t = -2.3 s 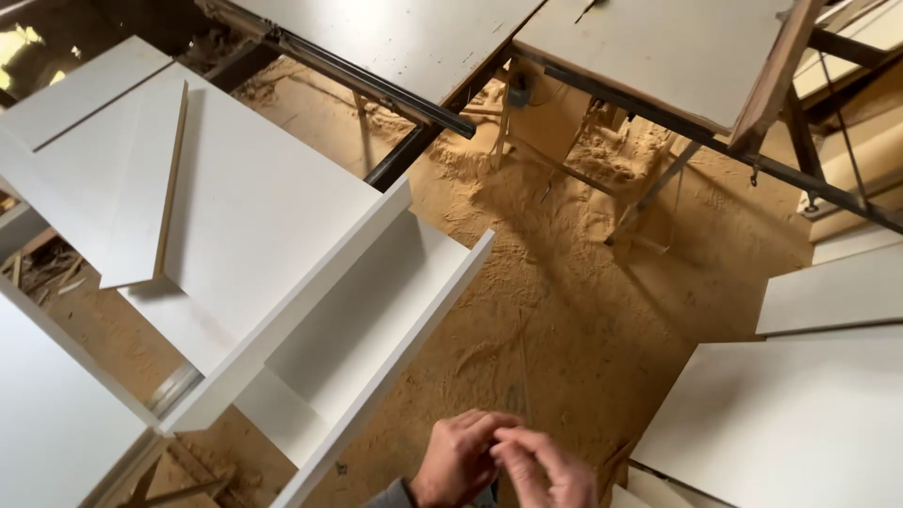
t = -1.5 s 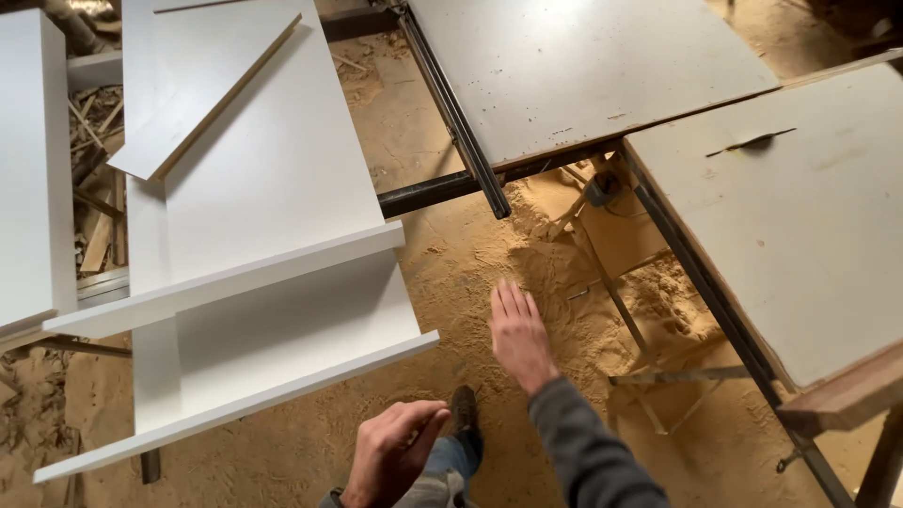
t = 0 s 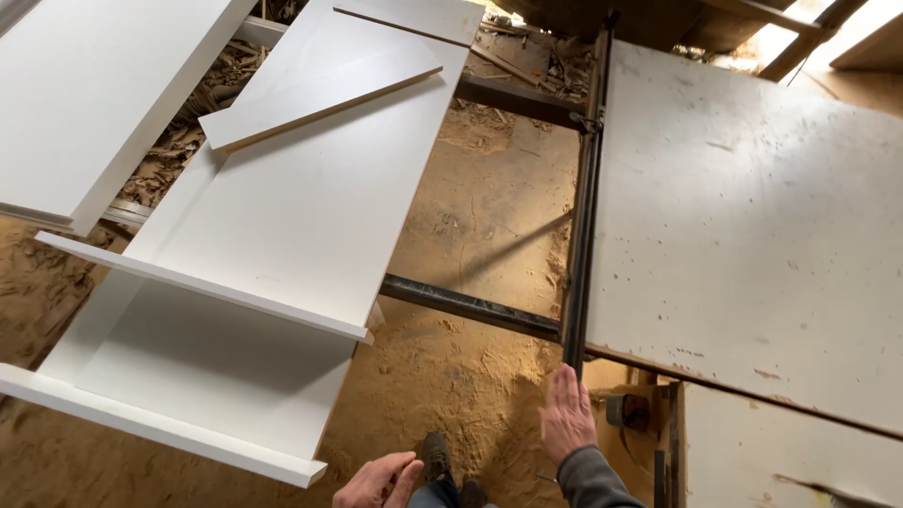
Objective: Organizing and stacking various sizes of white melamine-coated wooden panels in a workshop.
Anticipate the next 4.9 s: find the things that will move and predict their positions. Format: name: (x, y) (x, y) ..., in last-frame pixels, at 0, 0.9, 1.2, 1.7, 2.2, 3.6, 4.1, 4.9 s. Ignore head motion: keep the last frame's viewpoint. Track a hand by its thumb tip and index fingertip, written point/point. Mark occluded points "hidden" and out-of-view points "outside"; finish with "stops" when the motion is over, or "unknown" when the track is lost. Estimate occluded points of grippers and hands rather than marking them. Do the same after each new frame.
long white melamine strip: (322, 97) (322, 97) (322, 97) (322, 97) (322, 97) (322, 97) (322, 97) (357, 66)
left hand: (413, 461)/(407, 451) (502, 336)/(507, 346) (580, 313)/(579, 319) (469, 340)/(468, 329) (479, 210)/(473, 212) (466, 219)/(456, 223) (355, 118)/(362, 143) (420, 65)/(413, 74)
right hand: (540, 409)/(558, 371) (629, 409)/(651, 378) (659, 424)/(673, 393) (657, 434)/(673, 425) (652, 180)/(665, 164) (666, 141)/(695, 124) (621, 117)/(636, 98) (467, 1)/outside

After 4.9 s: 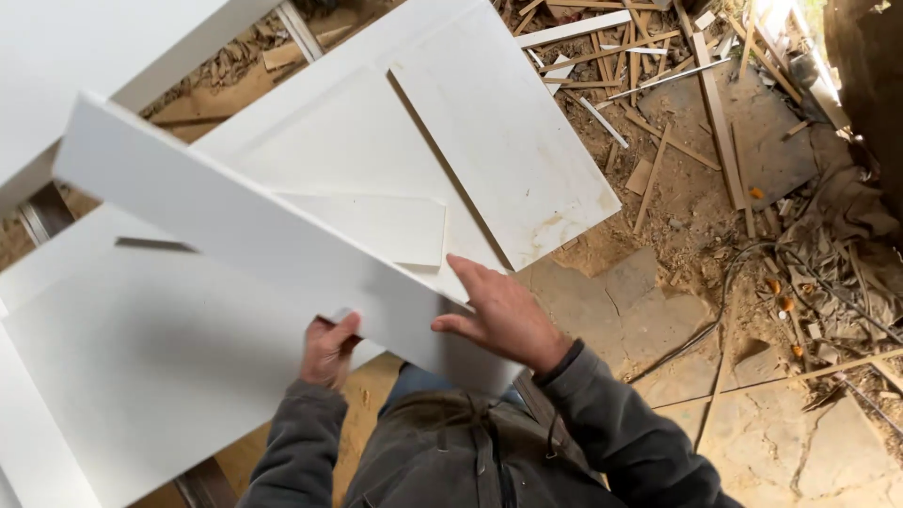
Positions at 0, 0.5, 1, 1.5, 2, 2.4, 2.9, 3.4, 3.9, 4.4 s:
long white melamine strip: (282, 247) (463, 168) (456, 143) (447, 143) (444, 144) (442, 148) (435, 146) (445, 165) stops
left hand: (353, 312)/(355, 299) (482, 255)/(474, 237) (465, 240)/(459, 227) (460, 237)/(453, 225) (458, 237)/(450, 222) (458, 242)/(450, 227) (430, 249)/(422, 233) (374, 288)/(358, 265) (373, 317)/(324, 290) (371, 317)/(326, 292)
right hand: (437, 327)/(454, 258) (512, 266)/(524, 253) (495, 228)/(509, 216) (490, 227)/(502, 214) (487, 227)/(498, 215) (487, 229)/(497, 218) (469, 227)/(500, 192) (546, 141)/(574, 120) (542, 114)/(557, 87) (515, 95)/(532, 65)

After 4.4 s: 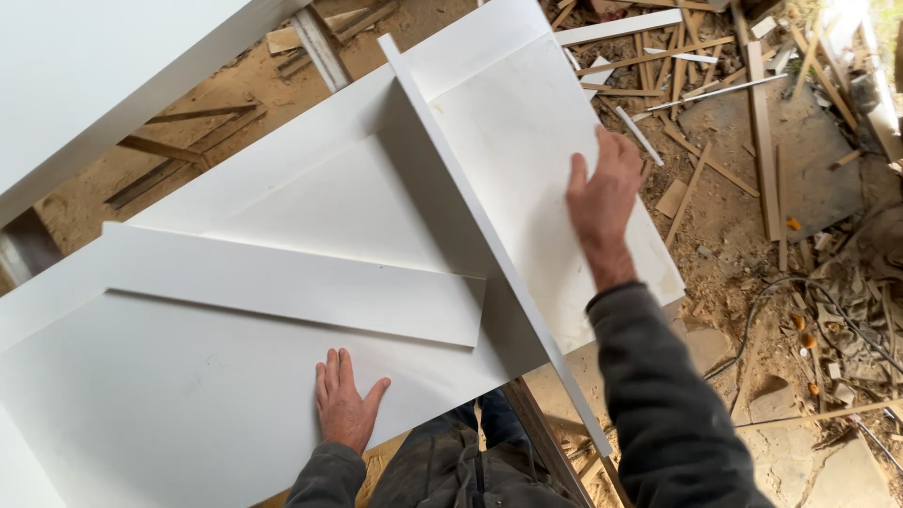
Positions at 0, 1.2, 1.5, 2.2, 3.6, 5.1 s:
shorter white melamine strip: (293, 286) (308, 335) (382, 354) (673, 228) (615, 150) (623, 152)
left hand: (387, 384)/(339, 353) (284, 328)/(312, 312) (363, 355)/(380, 313) (715, 365)/(682, 334) (635, 240)/(626, 216) (648, 305)/(624, 280)
right hand: (567, 160)/(592, 130) (416, 448)/(420, 358) (492, 484)/(514, 403) (697, 370)/(743, 290) (642, 216)/(637, 164) (661, 136)/(627, 128)

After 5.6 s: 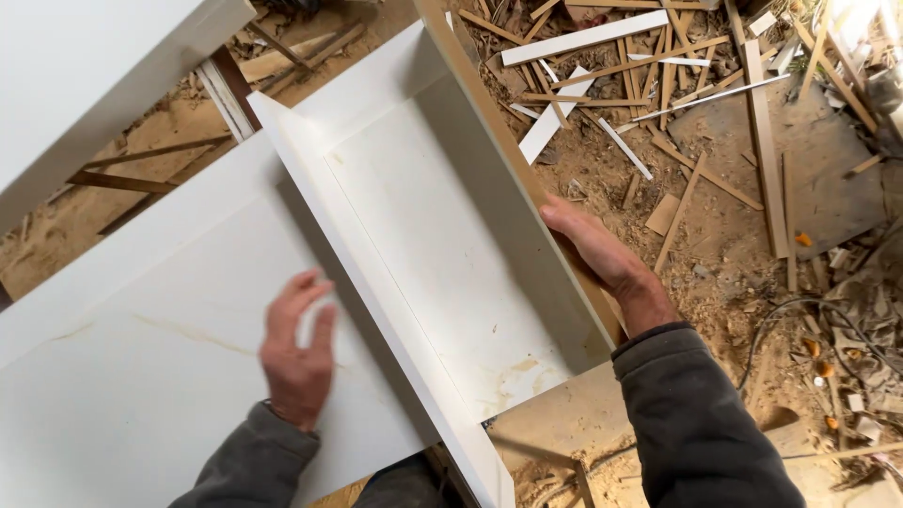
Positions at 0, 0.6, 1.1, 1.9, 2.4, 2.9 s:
shorter white melamine strip: (525, 205) (549, 222) (536, 234) (432, 402) outside (237, 468)
left hand: (340, 314)/(332, 291) (344, 386)/(306, 336) (350, 382)/(311, 333) outside/(448, 495) outside outside
right hand: (541, 209)/(524, 188) (537, 215)/(543, 197) (526, 234)/(535, 201) outside/(540, 382) outside (412, 480)/(437, 472)

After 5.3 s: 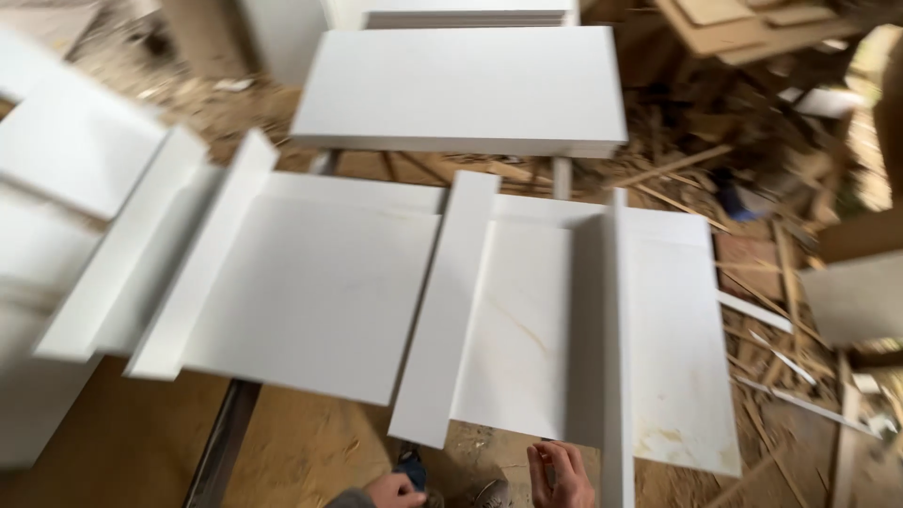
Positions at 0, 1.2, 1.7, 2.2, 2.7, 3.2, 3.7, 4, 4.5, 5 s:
long white melamine strip: (615, 346) (615, 346) (615, 346) (617, 341) (519, 338) (433, 322) (431, 316) (432, 315) (447, 303) (469, 310)
shorter white melamine strip: (446, 303) (430, 286) (409, 288) (352, 293) (337, 285) (333, 280) (340, 274) (340, 275) (337, 271) (333, 273)
right hand: (534, 452)/(538, 452) (413, 381)/(445, 365) (599, 442)/(641, 446) (627, 448)/(633, 467) (538, 434)/(540, 457) (447, 404)/(456, 423) (436, 435)/(467, 444) (439, 435)/(444, 451) (463, 421)/(466, 436) (454, 423)/(500, 423)

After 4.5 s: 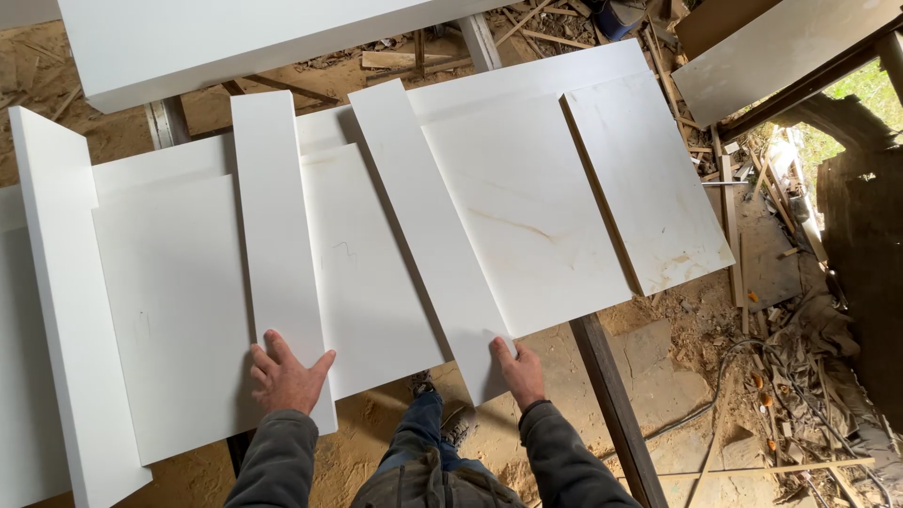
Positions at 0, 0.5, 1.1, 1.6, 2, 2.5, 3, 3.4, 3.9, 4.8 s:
long white melamine strip: (430, 237) (468, 234) stops
shorter white melamine strip: (279, 258) (277, 263) (313, 269) stops
left hand: (332, 356)/(267, 333) (333, 349)/(263, 330) (382, 413)/(336, 399) outside/(412, 500) outside/(397, 507) outside outside outside outside outside
right hand: (497, 341)/(500, 351) (494, 348)/(532, 325) (495, 333)/(508, 285) (512, 332)/(529, 284) (487, 383)/(492, 328) (420, 507)/(411, 474) (367, 498)/(334, 462) (316, 438)/(268, 422) (322, 411)/(271, 414) (322, 429)/(273, 416)

